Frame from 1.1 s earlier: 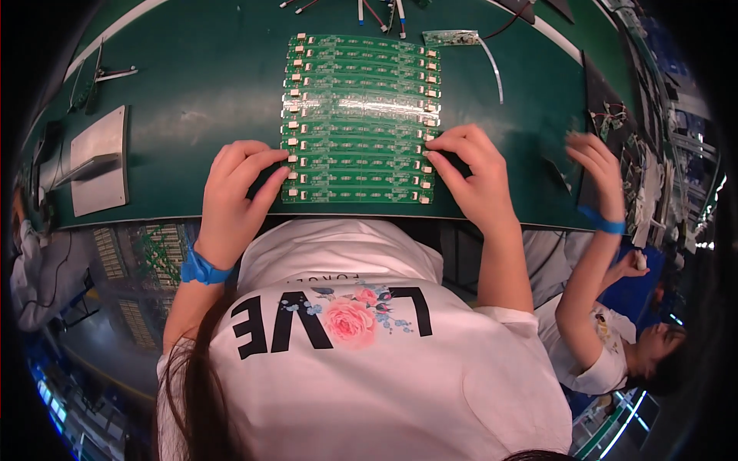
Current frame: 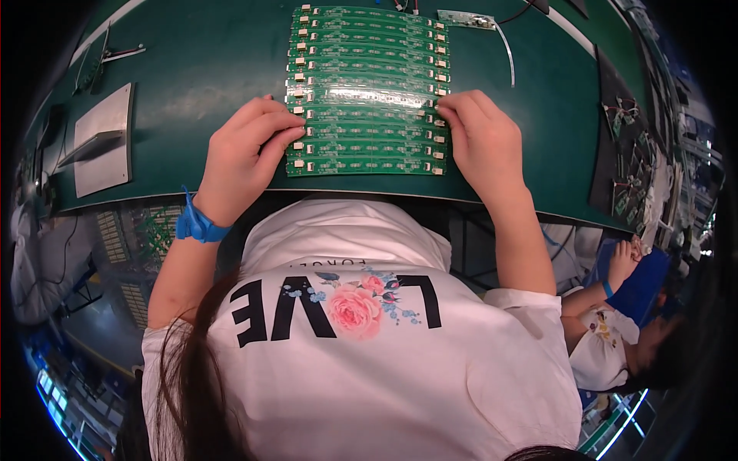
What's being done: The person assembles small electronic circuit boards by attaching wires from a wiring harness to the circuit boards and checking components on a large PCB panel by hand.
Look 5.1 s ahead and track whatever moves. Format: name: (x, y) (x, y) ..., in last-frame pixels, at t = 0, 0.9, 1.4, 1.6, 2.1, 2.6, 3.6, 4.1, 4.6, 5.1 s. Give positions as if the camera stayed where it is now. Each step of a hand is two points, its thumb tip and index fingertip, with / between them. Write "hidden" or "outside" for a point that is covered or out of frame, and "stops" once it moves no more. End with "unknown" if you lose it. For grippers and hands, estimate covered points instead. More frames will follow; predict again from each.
left hand: (294, 131)/(297, 122) (292, 121)/(295, 99) (293, 121)/(297, 111) (296, 117)/(298, 108) (293, 120)/(295, 114) (280, 139)/(284, 125) (311, 123)/(315, 118) (298, 168)/(302, 145) (299, 159)/(300, 150) (299, 154)/(303, 149)
right hand: (447, 111)/(449, 109) (445, 144)/(448, 135) (412, 143)/(421, 126) (414, 144)/(421, 126) (412, 141)/(418, 126) (443, 150)/(451, 137) (404, 142)/(416, 111) (439, 155)/(445, 148) (430, 148)/(437, 134) (383, 144)/(387, 127)

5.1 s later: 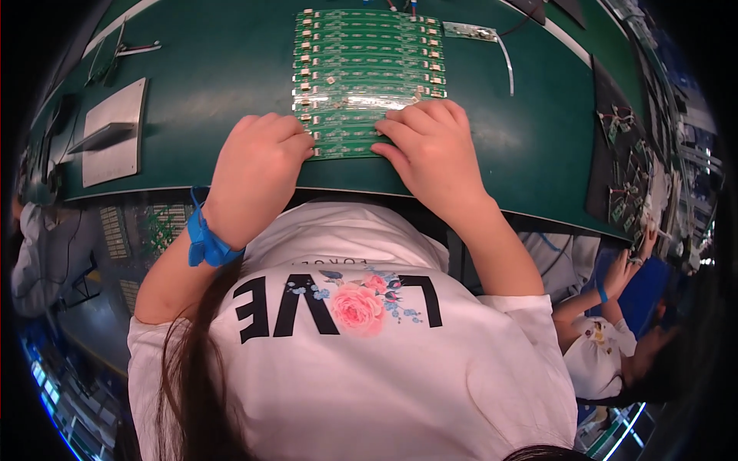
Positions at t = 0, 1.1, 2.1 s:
left hand: (304, 152)/(308, 147) (290, 97)/(295, 74) (317, 81)/(326, 75)
right hand: (383, 146)/(387, 130) (436, 81)/(437, 74) (385, 106)/(384, 93)

